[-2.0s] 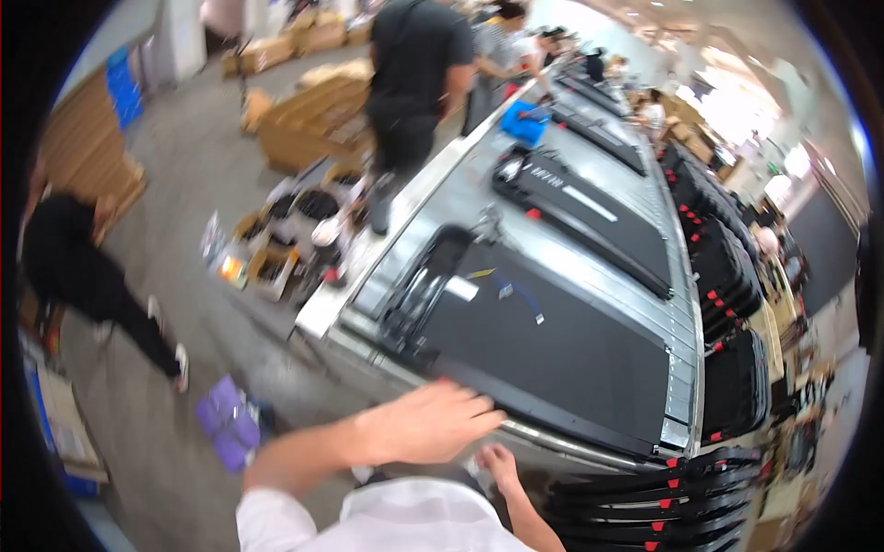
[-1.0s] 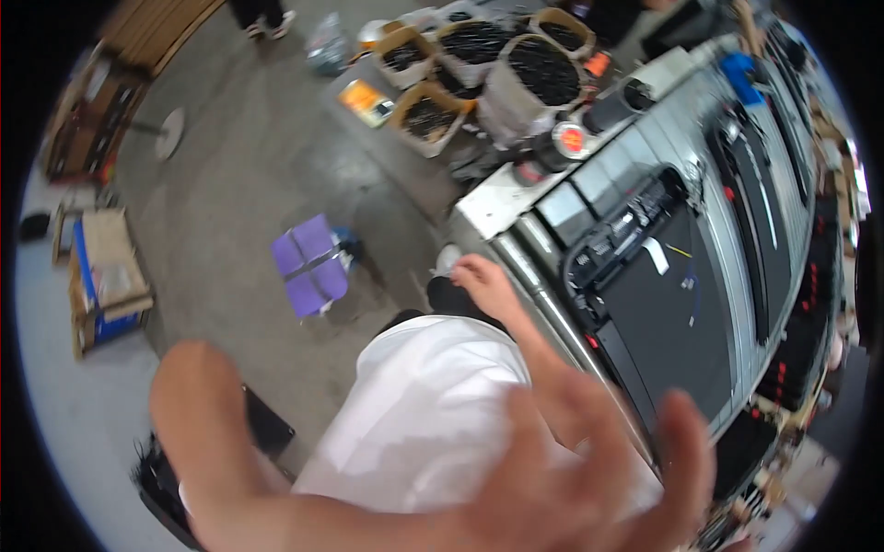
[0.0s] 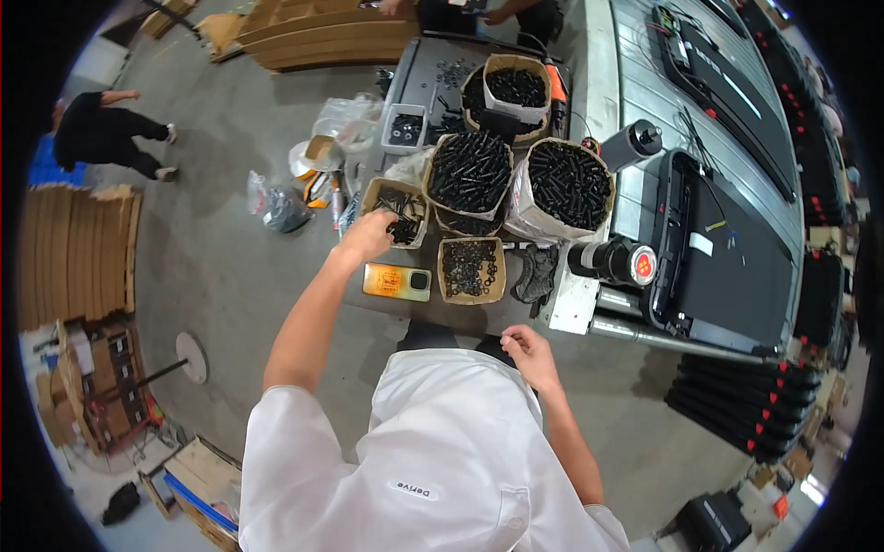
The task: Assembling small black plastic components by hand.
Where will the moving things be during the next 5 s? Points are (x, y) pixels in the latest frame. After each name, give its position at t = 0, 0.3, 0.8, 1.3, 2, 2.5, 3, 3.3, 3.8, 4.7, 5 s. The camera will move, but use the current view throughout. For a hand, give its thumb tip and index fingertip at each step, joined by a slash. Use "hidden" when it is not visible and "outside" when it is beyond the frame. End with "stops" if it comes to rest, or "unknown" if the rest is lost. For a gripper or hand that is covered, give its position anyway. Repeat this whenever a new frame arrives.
handful of black washers: hidden hidden hidden hidden hidden hidden (426, 131) (427, 126) (406, 126) (474, 266) hidden
left hand: (388, 238)/(396, 220) (403, 230)/(416, 223) (408, 227)/(415, 222) (404, 223)/(407, 221) (385, 270)/(387, 259) (343, 328)/(348, 323) (337, 321)/(343, 315) (337, 329)/(343, 324) (349, 319)/(356, 315) (383, 350)/(388, 346) (398, 367)/(403, 363)
right hand: (507, 338)/(506, 335) (488, 355)/(489, 351) (465, 315)/(470, 311) (452, 356)/(455, 352) (396, 185)/(398, 175) (424, 143)/(438, 124) (426, 136)/(428, 128) (428, 130)/(426, 125) (399, 131)/(404, 122) (464, 284)/(477, 245) (466, 264)/(464, 251)

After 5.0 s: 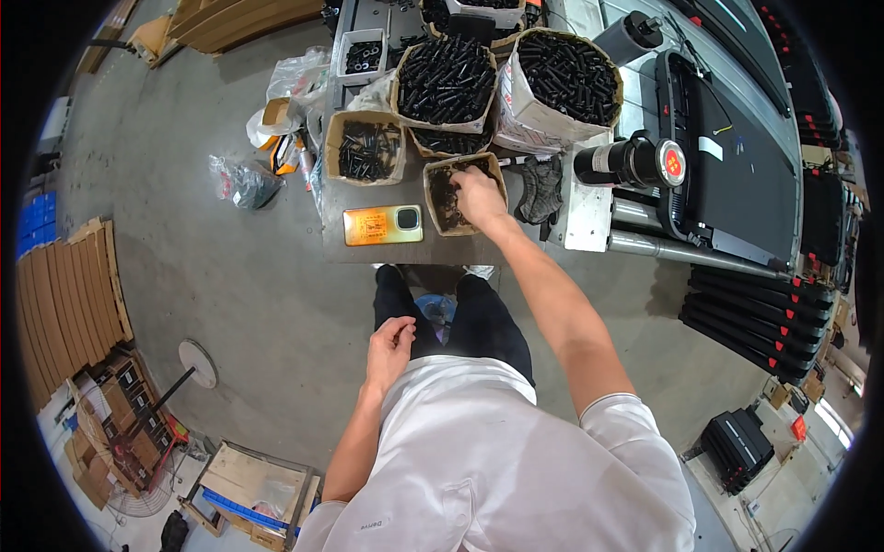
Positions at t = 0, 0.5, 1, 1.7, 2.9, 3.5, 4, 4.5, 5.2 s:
purple taped stool: (437, 317) (398, 311) (441, 340) hidden hidden hidden hidden hidden hidden
left hand: (407, 324)/(412, 319) (406, 328)/(412, 308) (451, 335)/(459, 309) (420, 299)/(432, 285) (384, 133)/(386, 118) (386, 139)/(390, 132) (386, 137)/(396, 122) (383, 136)/(384, 121) (385, 132)/(394, 125)
right hand: (461, 192)/(456, 179) (482, 201)/(481, 183) (479, 218)/(461, 169) (481, 197)/(460, 177) (468, 188)/(461, 181) (467, 196)/(461, 188) (474, 193)/(466, 186) (464, 206)/(453, 178) (444, 192)/(449, 181)

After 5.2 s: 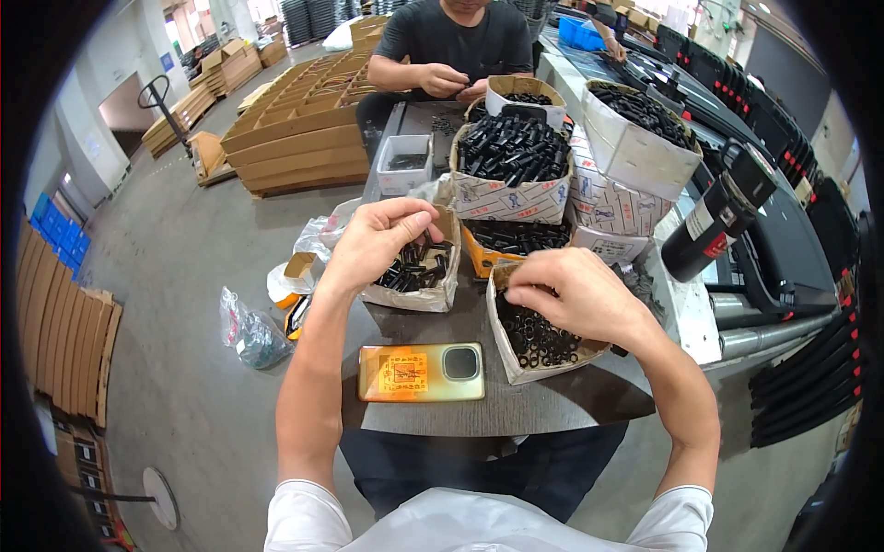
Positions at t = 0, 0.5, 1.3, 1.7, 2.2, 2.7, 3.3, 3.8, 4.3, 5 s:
pair of black bolts: (423, 235) (489, 263) (494, 271) (494, 257) (500, 263) (512, 274) (520, 271) (520, 270) (506, 269) (504, 258)
left hand: (428, 217)/(438, 216) (486, 252)/(495, 236) (494, 272)/(501, 253) (479, 259)/(485, 239) (486, 265)/(487, 247) (502, 279)/(504, 263) (504, 275)/(507, 264) (508, 272)/(509, 262) (489, 265)/(493, 263) (486, 259)/(487, 253)
right hand: (513, 302)/(516, 290) (502, 270)/(507, 259) (510, 272)/(508, 254) (518, 268)/(524, 262) (527, 310)/(535, 302) (554, 288)/(548, 293) (550, 279)/(540, 280) (542, 267)/(536, 264) (521, 270)/(523, 258) (532, 259)/(519, 252)

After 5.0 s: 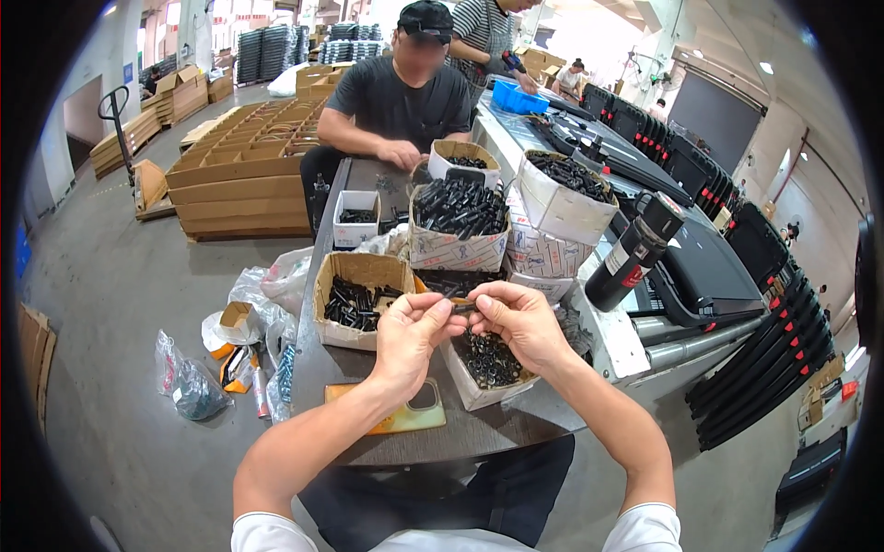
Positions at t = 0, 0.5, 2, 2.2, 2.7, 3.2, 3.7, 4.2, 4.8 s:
right hand: (484, 300)/(471, 296) (479, 291)/(466, 286) (476, 286)/(462, 290) (469, 293)/(456, 290) (466, 309)/(468, 299) (467, 303)/(452, 299) (466, 304)/(450, 305) (462, 310)/(462, 301) (468, 291)/(459, 284)

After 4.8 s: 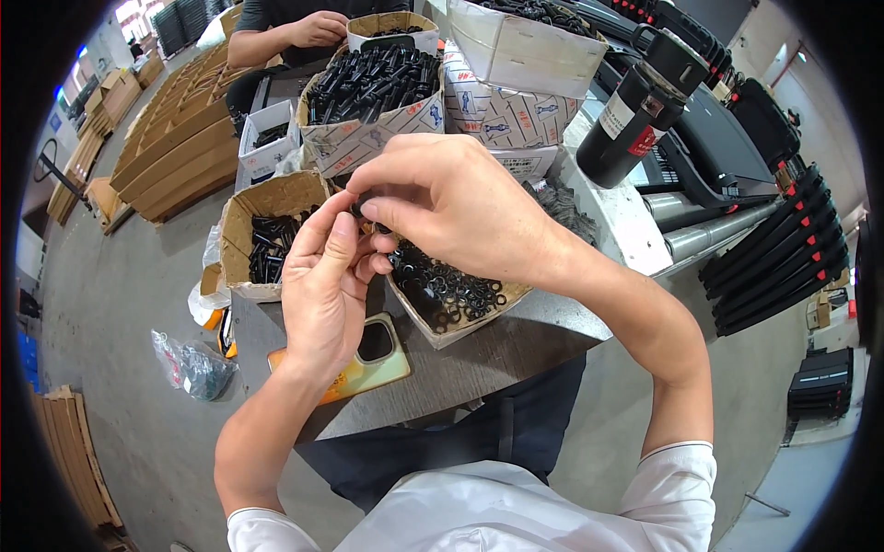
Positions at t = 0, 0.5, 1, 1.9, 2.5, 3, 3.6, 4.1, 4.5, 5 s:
pair of black bolts: (366, 215) (375, 220) (379, 208) (405, 225) (418, 229) (400, 225) (378, 150) (351, 70) hidden hidden
left hand: (336, 217)/(353, 194) (358, 224)/(367, 192) (351, 217)/(369, 192) (385, 228)/(403, 206) (389, 233)/(407, 211) (380, 229)/(397, 205) (385, 224)/(389, 187) (420, 247)/(435, 221) (368, 220)/(383, 192) (258, 200)/(265, 180)
right hand: (383, 200)/(372, 191) (400, 208)/(390, 197) (529, 249)/(492, 243) (552, 243)/(550, 232) (429, 208)/(412, 207) (399, 208)/(393, 208) (385, 128)/(372, 122) (367, 74)/(359, 74) (366, 53)/(361, 47) (352, 68)/(342, 64)

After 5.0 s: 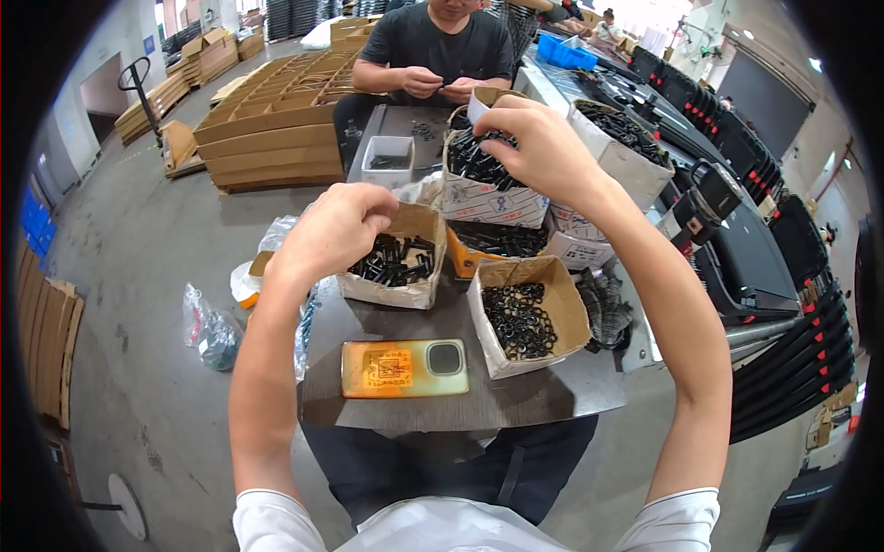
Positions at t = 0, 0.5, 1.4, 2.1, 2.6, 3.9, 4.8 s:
pair of black bolts: hidden hidden (419, 226) (507, 237) (509, 258) stops
left hand: (381, 216)/(388, 203) (412, 275)/(412, 254) (424, 227)/(427, 215) (503, 241)/(508, 215) (493, 262)/(494, 251) (496, 271)/(496, 262) (502, 266)/(501, 262)
right hand: (491, 145)/(482, 137) (543, 325)/(546, 313) (484, 279)/(483, 256) (525, 243)/(516, 234) (528, 265)/(518, 257) (531, 281)/(527, 287) (533, 261)/(519, 260)

